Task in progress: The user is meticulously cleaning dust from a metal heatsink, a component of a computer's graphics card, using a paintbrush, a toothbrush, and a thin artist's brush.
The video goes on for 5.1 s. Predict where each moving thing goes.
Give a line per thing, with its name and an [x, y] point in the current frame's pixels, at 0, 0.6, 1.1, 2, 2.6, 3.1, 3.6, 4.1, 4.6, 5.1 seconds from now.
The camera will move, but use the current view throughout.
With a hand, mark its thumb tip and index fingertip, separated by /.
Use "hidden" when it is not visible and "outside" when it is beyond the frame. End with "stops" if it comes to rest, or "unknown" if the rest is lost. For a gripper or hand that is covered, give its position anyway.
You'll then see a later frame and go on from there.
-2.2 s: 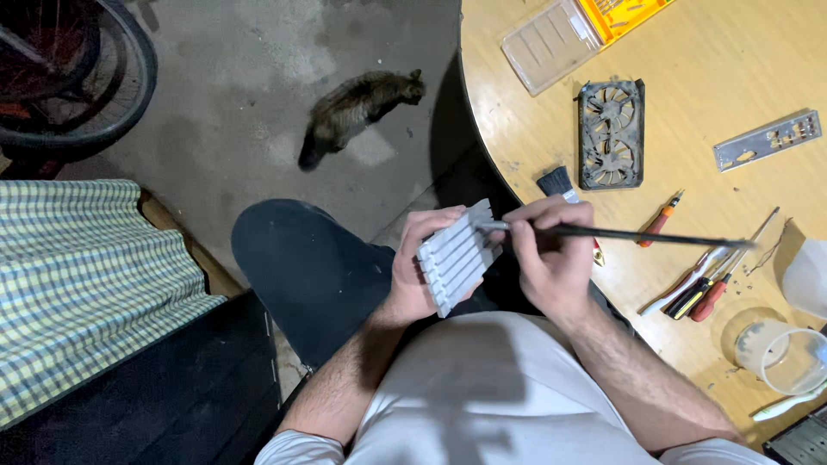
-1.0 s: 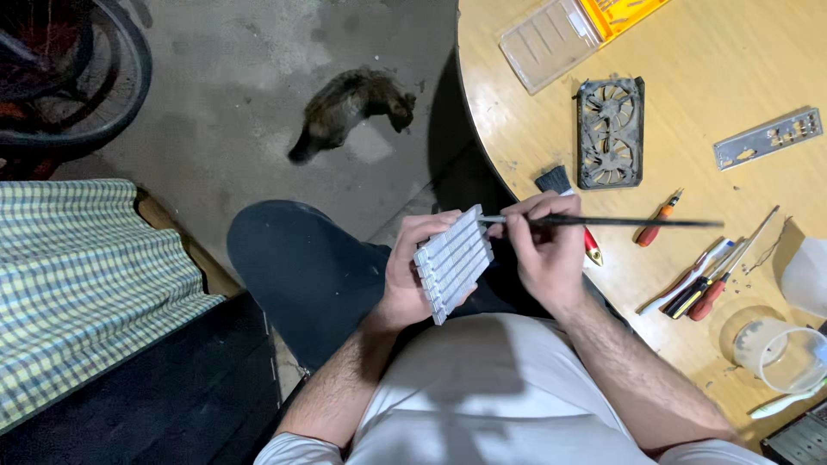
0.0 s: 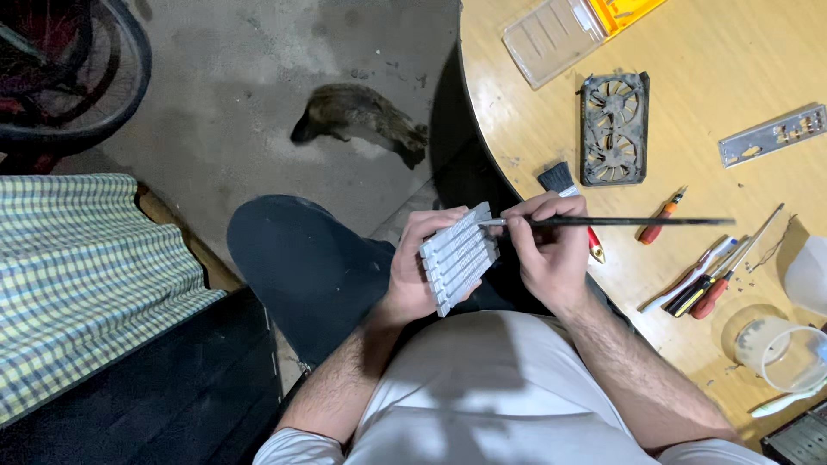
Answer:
thin black artist's brush: [602, 221] [596, 249] [599, 220] [582, 244] [607, 209] [604, 225] [609, 226] [596, 224] [596, 219] [597, 211]
left hand: [484, 280]/[455, 223] [483, 278]/[453, 219] [486, 276]/[456, 220] [483, 277]/[451, 214] [484, 277]/[450, 218] [484, 273]/[450, 217] [476, 266]/[465, 223] [484, 293]/[452, 223] [483, 280]/[450, 222] [471, 265]/[452, 214]
right hand: [510, 217]/[538, 218] [497, 231]/[522, 233] [505, 214]/[528, 216] [495, 227]/[516, 231] [529, 201]/[547, 204] [514, 218]/[538, 220] [516, 214]/[541, 216] [503, 219]/[527, 219] [507, 211]/[530, 215] [512, 210]/[533, 212]

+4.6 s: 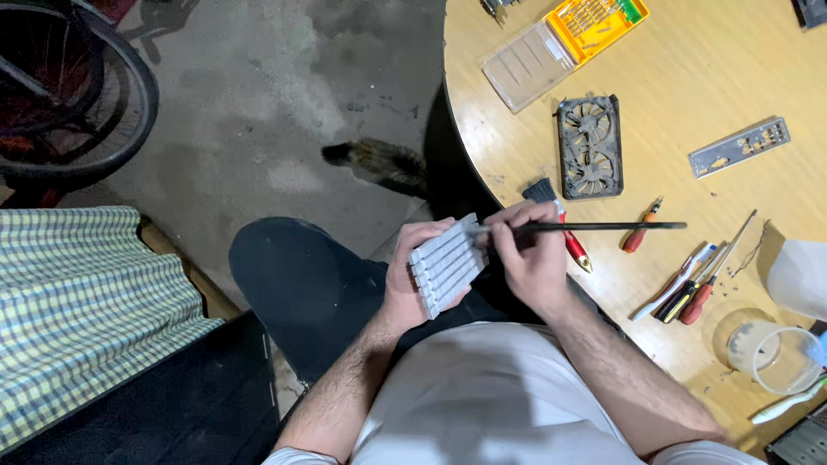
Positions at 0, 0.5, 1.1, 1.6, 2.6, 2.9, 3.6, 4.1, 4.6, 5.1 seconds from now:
silver finned metal heatsink: [447, 265] [443, 261] [442, 262] [441, 262] [445, 262] [446, 263] [445, 263] [450, 257] [430, 271] [445, 277]
thin black artist's brush: [576, 226] [576, 218] [581, 246] [579, 249] [583, 246] [580, 244] [586, 244] [580, 262] [617, 231] [627, 299]
left hand: [474, 288]/[441, 234] [462, 274]/[442, 226] [480, 286]/[442, 227] [477, 278]/[443, 230] [472, 284]/[438, 233] [474, 281]/[441, 235] [475, 283]/[438, 233] [477, 279]/[446, 228] [461, 309]/[422, 239] [478, 306]/[439, 243]
right hand: [494, 223]/[515, 225] [499, 221]/[518, 221] [484, 242]/[511, 243] [504, 233]/[521, 232] [494, 240]/[512, 242] [494, 235]/[513, 238] [500, 233]/[517, 235] [481, 254]/[503, 253] [569, 238]/[583, 236] [518, 289]/[553, 282]

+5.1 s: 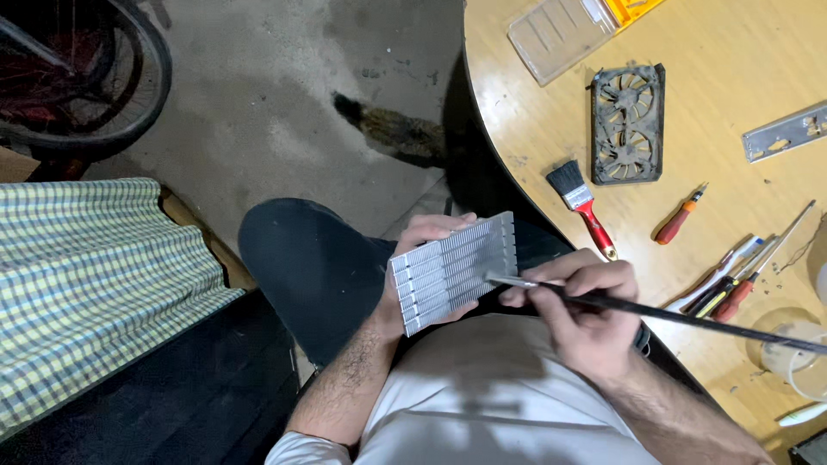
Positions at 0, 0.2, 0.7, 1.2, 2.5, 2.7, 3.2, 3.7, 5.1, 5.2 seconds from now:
thin black artist's brush: [653, 311] [636, 302] [627, 322] [652, 315] [621, 311] [618, 305] [629, 322] [633, 289] [640, 321] [630, 314]
right hand: [530, 291]/[570, 286] [511, 284]/[549, 284] [505, 287]/[540, 290] [523, 273]/[556, 280] [495, 288]/[528, 288] [489, 284]/[520, 283] [500, 284]/[528, 284] [528, 245]/[551, 258] [512, 272]/[541, 283] [509, 268]/[537, 276]

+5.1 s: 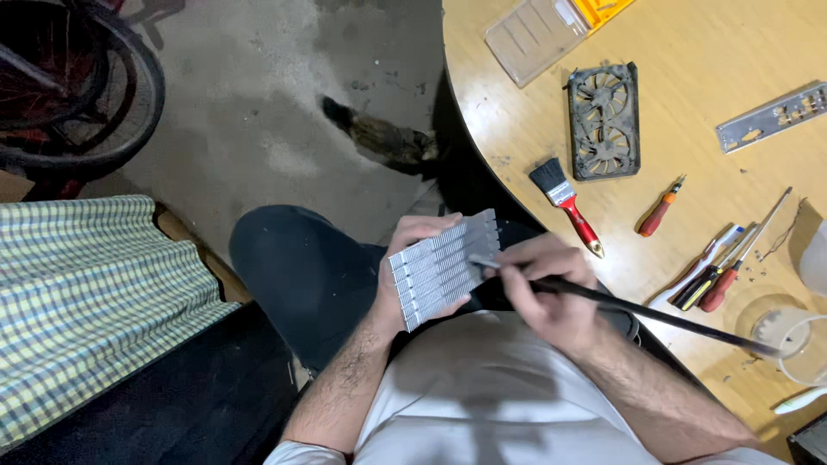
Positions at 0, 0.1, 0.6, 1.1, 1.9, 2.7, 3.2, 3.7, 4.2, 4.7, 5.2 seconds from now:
silver finned metal heatsink: [445, 267] [448, 267] [447, 267] [452, 271] [445, 265] [480, 268] [469, 266] [455, 254] [462, 250] [459, 244] [455, 255]
thin black artist's brush: [620, 304] [612, 301] [612, 286] [615, 289] [618, 246] [665, 229] [643, 214] stops
red-handled paintbrush: [569, 207] [569, 207] [569, 207] [569, 207] [569, 207] [569, 207] [564, 205] [568, 205] [617, 163] [653, 206] [640, 174]
black dual-fan graphics card shroud: [603, 121] [603, 121] [603, 121] [603, 121] [603, 121] [603, 121] [603, 121] [603, 121] [627, 103] stops
left hand: [482, 293]/[443, 238] [486, 293]/[448, 236] [488, 294]/[443, 232] [485, 303]/[453, 236] [473, 295]/[437, 232] [507, 304]/[481, 232] [499, 294]/[476, 230] [481, 290]/[449, 215] [484, 286]/[457, 215] [478, 277]/[453, 209] [477, 293]/[459, 217]
right hand: [498, 264]/[526, 273] [495, 262]/[522, 267] [504, 248]/[526, 256] [494, 256]/[521, 260] [542, 249]/[555, 235] [617, 265]/[639, 240] [563, 228]/[576, 213] [567, 226]/[569, 218] [619, 188]/[620, 177] [646, 198]/[662, 196] [655, 173]/[664, 173]

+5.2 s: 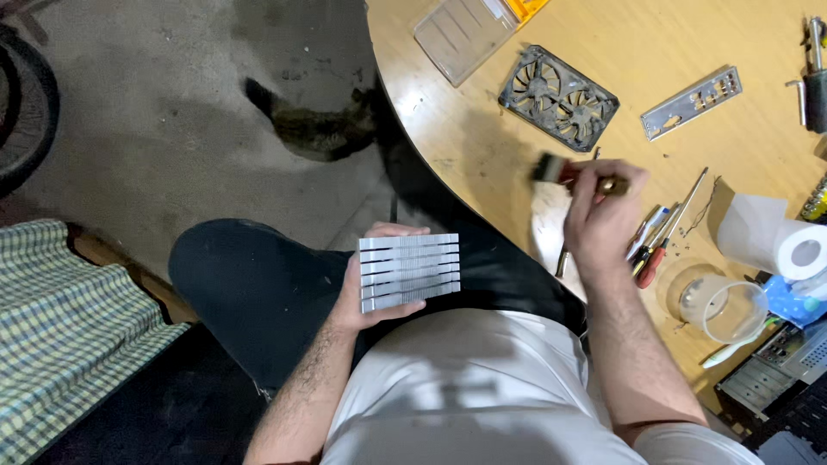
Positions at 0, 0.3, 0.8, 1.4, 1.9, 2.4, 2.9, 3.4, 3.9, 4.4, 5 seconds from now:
silver finned metal heatsink: [408, 270] [406, 269] [411, 271] [406, 270] [409, 281] [402, 282] [397, 329] [395, 313] [398, 298] stops
red-handled paintbrush: [579, 176] [456, 175] [479, 150] [437, 170] [510, 204] [548, 216] [567, 312] [487, 334] [492, 294] [516, 291] [508, 286]
left hand: [434, 306]/[408, 231] [433, 304]/[406, 227] [436, 305]/[412, 231] [432, 314]/[407, 238] [437, 322]/[410, 253] [426, 323]/[395, 254] [428, 358]/[383, 292] [433, 324]/[390, 288] [431, 322]/[386, 272] [429, 312]/[384, 266] [430, 314]/[389, 270]
right hand: [593, 168]/[600, 169] [479, 163]/[485, 160] [478, 150]/[482, 142] [456, 153]/[459, 148] [501, 188]/[510, 182] [560, 187]/[561, 187] [591, 271]/[646, 282] [488, 293]/[541, 298] [510, 262]/[543, 264] [527, 260]/[565, 267] [536, 250]/[564, 258]

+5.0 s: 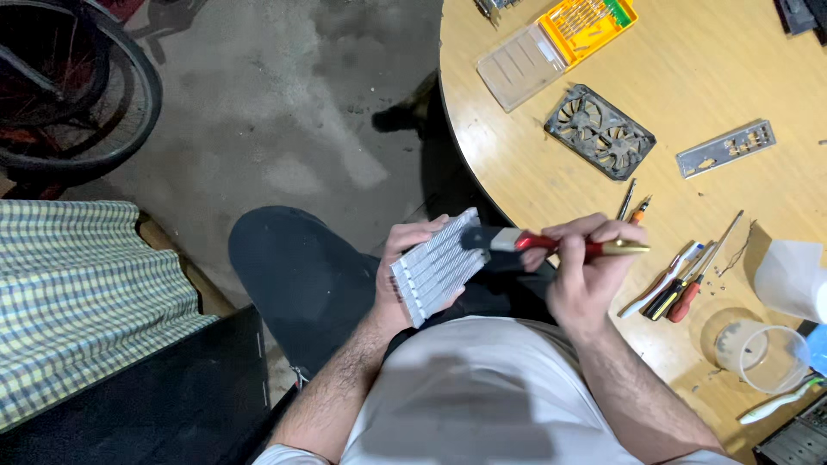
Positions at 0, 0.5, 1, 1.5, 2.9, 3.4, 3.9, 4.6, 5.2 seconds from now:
silver finned metal heatsink: [439, 265] [449, 264] [441, 267] [442, 267] [453, 261] [456, 256] [441, 254] stops
red-handled paintbrush: [545, 243] [526, 258] [530, 255] [545, 253] [526, 257] [517, 269] [516, 272] [532, 248] [534, 252]
left hand: [466, 288]/[435, 242] [474, 285]/[445, 237] [469, 295]/[434, 239] [470, 292]/[438, 242] [474, 282]/[448, 233] [472, 287]/[450, 229] [466, 290]/[431, 225] [471, 289]/[436, 235] [468, 279]/[436, 235]
right hand: [571, 231]/[597, 240] [553, 243]/[575, 246] [549, 243]/[575, 250] [563, 240]/[586, 250] [560, 241]/[571, 243] [554, 248]/[567, 251] [536, 256]/[555, 261] [553, 234]/[573, 242] [570, 232]/[575, 238]

